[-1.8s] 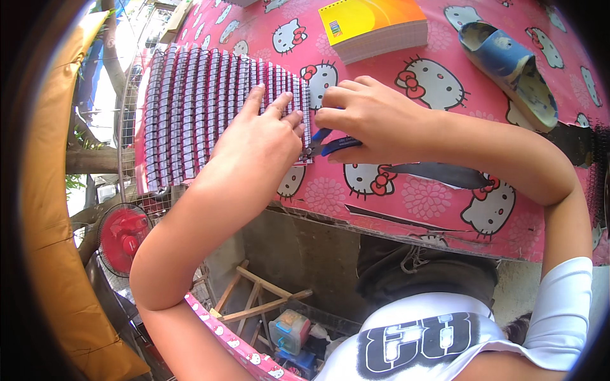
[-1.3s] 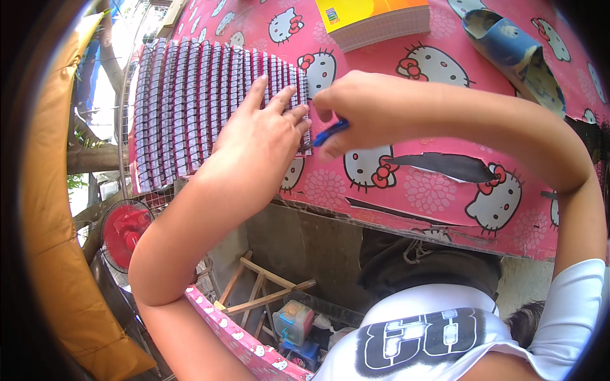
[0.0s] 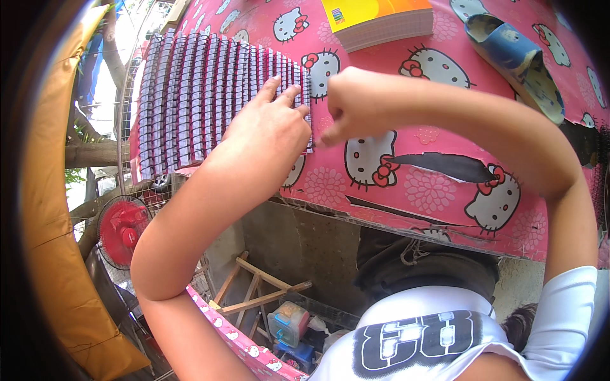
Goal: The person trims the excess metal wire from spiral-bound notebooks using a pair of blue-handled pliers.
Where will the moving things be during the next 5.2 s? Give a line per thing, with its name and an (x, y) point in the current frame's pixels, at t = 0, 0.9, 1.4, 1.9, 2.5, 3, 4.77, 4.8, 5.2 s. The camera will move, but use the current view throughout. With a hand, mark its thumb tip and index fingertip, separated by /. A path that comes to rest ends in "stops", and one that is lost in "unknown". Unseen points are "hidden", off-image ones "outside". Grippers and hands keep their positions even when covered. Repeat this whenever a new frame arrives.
blue-handled pliers: hidden (337, 136) (343, 135) (353, 126) (448, 129) (446, 123) stops
stack of pink spiral notebooks: (217, 103) (217, 103) (217, 103) (217, 103) (240, 90) (235, 91) (246, 60) (249, 56) (256, 55)
left hand: (270, 148)/(299, 122) (280, 149)/(295, 130) (287, 157)/(305, 125) (289, 143)/(301, 119) (224, 151)/(240, 141) (256, 137)/(273, 121) (206, 101)/(223, 85) (207, 95)/(226, 79) (256, 87)/(266, 71)
right hand: (332, 143)/(357, 129) (348, 143)/(348, 120) (356, 144)/(340, 113) (320, 139)/(354, 127) (410, 210)/(398, 125) (301, 109)/(318, 84) (297, 52)/(319, 39) (297, 55)/(319, 42) (293, 59)/(307, 40)

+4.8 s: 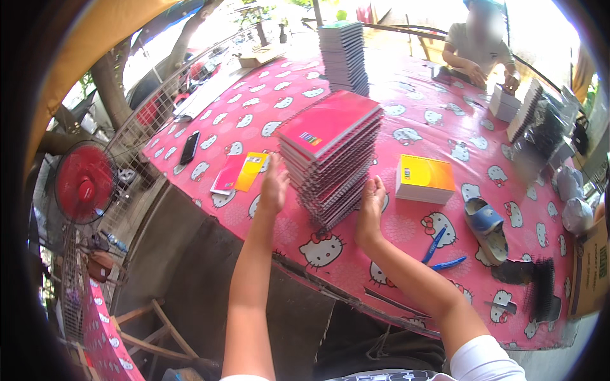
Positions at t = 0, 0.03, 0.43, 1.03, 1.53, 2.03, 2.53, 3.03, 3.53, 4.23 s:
blue-handled pliers: (437, 256) (437, 256) (437, 256) (437, 256) (437, 256) (437, 256) (437, 256) (437, 256) (436, 273) (407, 196)
left hand: (275, 158)/(286, 156) (277, 154)/(291, 153) (317, 179)/(329, 172) (272, 127)/(312, 112) (251, 142)/(289, 120) (283, 194)/(264, 162) (297, 197)/(293, 183) (248, 140)/(301, 107) (253, 193)/(256, 178) (356, 213)/(312, 177)
right hand: (376, 180)/(380, 176) (376, 183)/(380, 178) (374, 184)/(374, 172) (382, 185)/(408, 137) (417, 121)/(398, 107) (402, 107)/(371, 142) (384, 120)/(363, 152) (349, 196)/(353, 115) (435, 289)/(437, 254) (406, 215)/(418, 190)

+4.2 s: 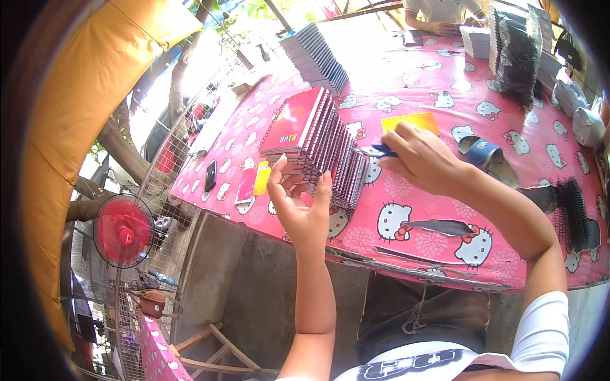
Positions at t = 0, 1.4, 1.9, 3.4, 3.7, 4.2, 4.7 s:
blue-handled pliers: (377, 151) (399, 194) (400, 194) (332, 144) (339, 147) (342, 156) (346, 163)
left hand: (328, 176)/(283, 158) (340, 188)/(311, 169) (335, 187)/(317, 169) (314, 169)/(300, 161) (313, 168)/(299, 160) (313, 172)/(301, 169) (277, 184)/(288, 178)
right hand: (381, 168)/(388, 143) (401, 207)/(402, 185) (400, 206)/(402, 184) (344, 165)/(350, 127) (350, 166)/(373, 142) (350, 172)/(365, 146) (349, 177)/(367, 150)

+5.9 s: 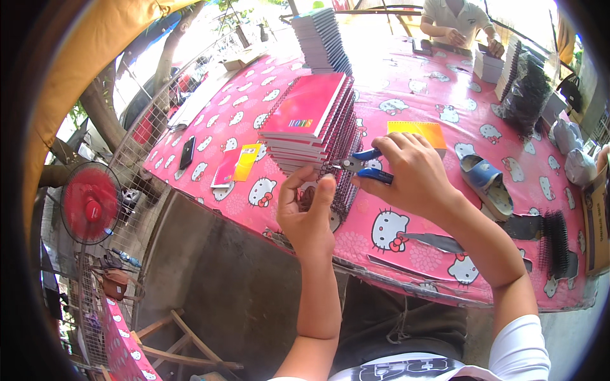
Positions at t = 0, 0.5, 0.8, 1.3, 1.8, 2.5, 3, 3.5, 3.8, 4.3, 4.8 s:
blue-handled pliers: (364, 166) (367, 168) (359, 168) (366, 172) (367, 182) (364, 183) (361, 177) (365, 177) (360, 181) (362, 184) (362, 188)
bunch of black wire clippings: (307, 197) (308, 202) (307, 201) (308, 200) (309, 200) (304, 202) (312, 209) (315, 210) (313, 208) stops
left hand: (322, 179)/(309, 170) (279, 176)/(289, 180) (329, 181)/(312, 173) (307, 186)/(301, 177) (298, 183)/(298, 179) (288, 187)/(292, 181) (329, 194)/(316, 184) (329, 195)/(319, 187) (323, 192)/(317, 187) (329, 191)/(317, 186) (328, 192)/(311, 186)
right hand: (359, 182)/(381, 152) (361, 184)/(387, 167) (354, 180)/(380, 159) (362, 185)/(381, 159) (363, 197)/(386, 177) (365, 192)/(386, 179) (362, 190)/(376, 160) (364, 186)/(380, 160) (361, 194)/(383, 180) (361, 198)/(383, 178) (366, 205)/(386, 188)

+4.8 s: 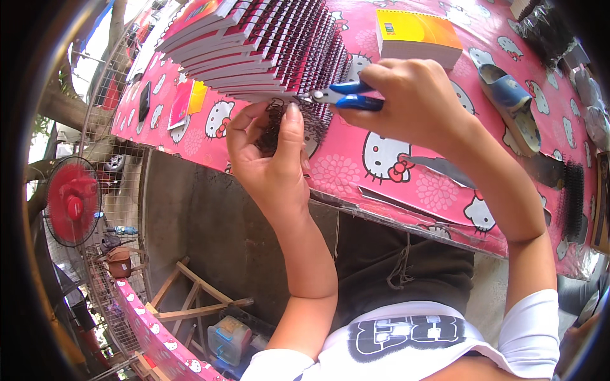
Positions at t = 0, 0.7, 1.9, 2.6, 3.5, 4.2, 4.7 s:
blue-handled pliers: (345, 96) (363, 98) (346, 99) (349, 111) (353, 117) (365, 115) (366, 116)
bunch of black wire clippings: (272, 129) (276, 131) (286, 136) (283, 136) (289, 134) (293, 139) (294, 139)
left hand: (289, 108)/(265, 102) (293, 117)/(271, 110) (305, 118)/(276, 115) (301, 121)/(280, 115) (313, 125)/(283, 117) (317, 130)/(290, 123) (319, 129)/(292, 122)
right hand: (351, 119)/(379, 95) (358, 103)/(387, 82) (349, 115)/(372, 85) (353, 126)/(380, 106) (359, 137)/(382, 117) (363, 127)/(386, 104) (362, 125)/(384, 103)

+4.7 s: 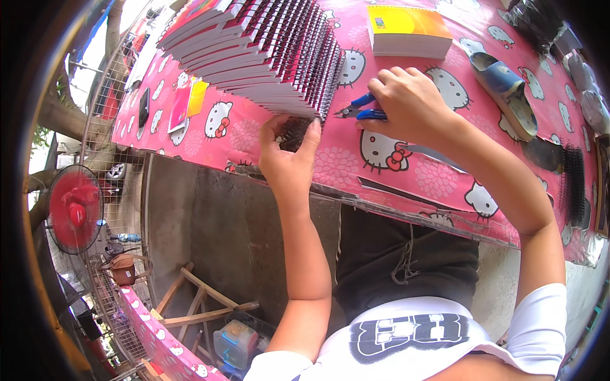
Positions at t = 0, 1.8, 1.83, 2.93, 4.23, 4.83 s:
blue-handled pliers: (362, 109) (474, 83) (474, 83) (444, 87) (356, 41) (330, 54)
bunch of black wire clippings: (293, 133) (368, 133) (368, 134) hidden hidden hidden
left hand: (317, 123)/(290, 118) (385, 142)/(379, 109) (385, 140)/(378, 110) unknown
right hand: (359, 117)/(379, 95) (482, 62)/(454, 80) (481, 62)/(454, 81) (444, 67)/(425, 88) (359, 71)/(353, 29) (328, 39)/(322, 55)

